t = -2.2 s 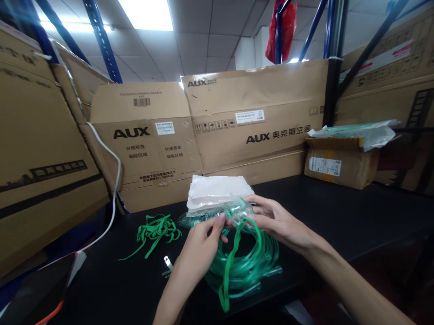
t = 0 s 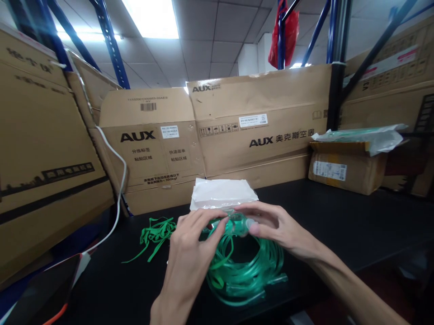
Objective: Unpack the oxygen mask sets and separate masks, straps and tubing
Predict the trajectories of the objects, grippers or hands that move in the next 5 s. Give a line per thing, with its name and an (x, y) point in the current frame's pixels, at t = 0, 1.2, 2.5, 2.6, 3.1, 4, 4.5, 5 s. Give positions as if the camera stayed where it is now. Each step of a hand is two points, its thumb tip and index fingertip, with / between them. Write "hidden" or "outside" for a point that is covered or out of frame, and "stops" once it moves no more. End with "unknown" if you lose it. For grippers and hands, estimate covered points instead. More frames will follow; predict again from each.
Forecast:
clear oxygen mask with green strap: (236, 224) (243, 213) (238, 214) (236, 213) (239, 215) (238, 220) (250, 213) (249, 222)
left hand: (225, 221)/(227, 220) (219, 227)/(219, 227) (235, 230)/(239, 219) (235, 231)/(240, 219) (237, 231)/(240, 220) (232, 223)/(229, 213) (219, 225)/(221, 225) (238, 246)/(236, 248)
right hand: (248, 230)/(236, 212) (254, 208)/(253, 211) (248, 223)/(247, 220) (244, 230)/(243, 223) (252, 213)/(251, 217) (255, 231)/(236, 215) (252, 221)/(240, 203) (252, 234)/(240, 212)

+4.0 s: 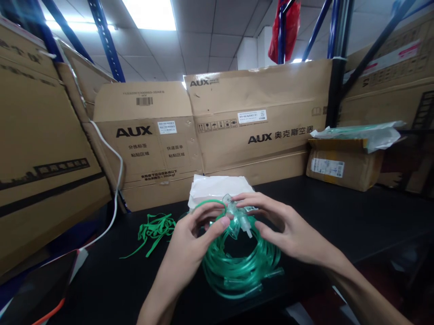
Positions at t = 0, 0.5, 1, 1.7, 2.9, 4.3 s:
clear oxygen mask with green strap: (235, 216) (247, 209) (246, 218) (247, 217) (292, 182) (290, 183)
coiled green oxygen tubing: (241, 257) (241, 257) (241, 257) (241, 257) (244, 248) (244, 256)
left hand: (229, 218)/(227, 209) (216, 221)/(218, 221) (235, 242)/(233, 243) (234, 247)/(230, 261) (267, 247)/(261, 252) (215, 277)/(220, 265)
right hand: (253, 227)/(233, 210) (250, 217)/(238, 199) (249, 230)/(237, 208) (249, 224)/(240, 210) (296, 174)/(289, 180) (291, 182)/(283, 184)

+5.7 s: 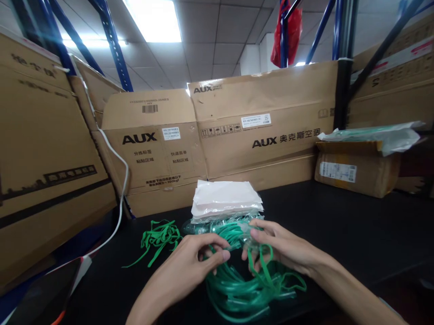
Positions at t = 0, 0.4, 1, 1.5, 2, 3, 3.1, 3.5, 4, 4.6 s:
clear oxygen mask with green strap: (252, 237) (248, 244) (248, 247) (249, 246) (252, 244) (249, 249) (248, 248) (247, 246) (252, 241) (251, 242)
left hand: (230, 252)/(230, 252) (230, 242)/(231, 245) (227, 239)/(229, 241) (231, 238)/(235, 240) (234, 235)/(237, 236) (230, 238)/(235, 244) (229, 238)/(234, 244) (230, 237)/(235, 242) (231, 239)/(232, 254) (227, 236)/(235, 247)
right hand: (249, 231)/(247, 239) (246, 243)/(245, 248) (244, 248)/(242, 251) (242, 244)/(240, 250) (246, 234)/(244, 250) (244, 241)/(244, 255) (244, 238)/(244, 259) (242, 234)/(239, 251) (245, 257)/(238, 233) (240, 247)/(237, 235)

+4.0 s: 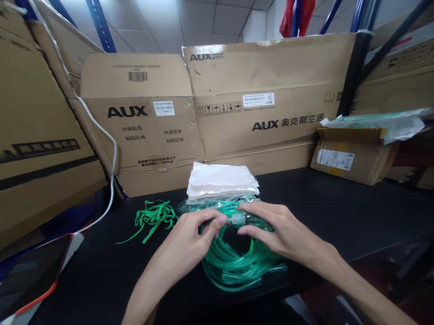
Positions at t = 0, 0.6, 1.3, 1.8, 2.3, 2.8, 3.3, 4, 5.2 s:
left hand: (227, 218)/(226, 232) (223, 215)/(230, 225) (224, 213)/(230, 222) (230, 212)/(230, 225) (228, 211)/(231, 224) (227, 211)/(230, 224) (227, 212)/(232, 223) (227, 214)/(231, 222) (223, 217)/(230, 231)
right hand: (240, 235)/(234, 212) (236, 226)/(232, 214) (236, 215)/(236, 229) (239, 223)/(236, 212) (240, 228)/(235, 210) (238, 222)/(236, 217) (238, 215)/(242, 228) (237, 222)/(235, 219) (237, 228)/(232, 212)

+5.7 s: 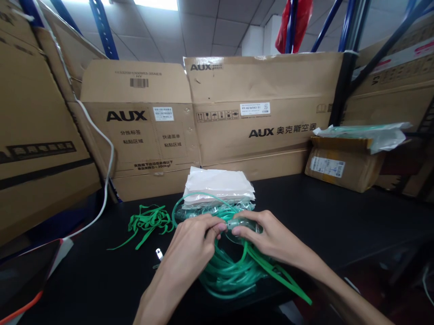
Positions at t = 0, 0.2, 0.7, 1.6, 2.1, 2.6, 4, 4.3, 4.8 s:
left hand: (219, 224)/(227, 236) (219, 224)/(227, 236) (222, 219)/(226, 234) (226, 220)/(232, 221) (226, 220)/(232, 223) (225, 221)/(225, 237) (227, 217)/(227, 233) (225, 216)/(230, 227) (223, 216)/(229, 227)
right hand: (232, 228)/(228, 227) (232, 228)/(232, 235) (233, 222)/(233, 235) (240, 211)/(245, 237) (241, 212)/(242, 237) (238, 227)/(241, 240) (237, 234)/(234, 224) (237, 226)/(237, 230) (240, 213)/(233, 231)

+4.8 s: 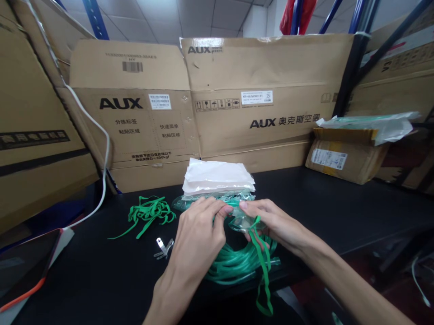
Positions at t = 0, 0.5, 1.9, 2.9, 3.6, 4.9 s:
clear oxygen mask with green strap: (243, 219) (255, 208) (253, 202) (243, 188) (261, 178) (288, 174)
coiled green oxygen tubing: (236, 246) (235, 245) (238, 241) (231, 233) (231, 238) (231, 223)
left hand: (223, 206)/(229, 217) (227, 214)/(230, 224) (241, 230)/(237, 243) (242, 219)/(242, 204) (210, 205)/(203, 197) (209, 189)/(205, 188)
right hand: (240, 203)/(232, 221) (244, 213)/(240, 208) (251, 210)/(242, 196) (234, 214)/(228, 198) (252, 198)/(256, 201) (254, 183)/(248, 184)

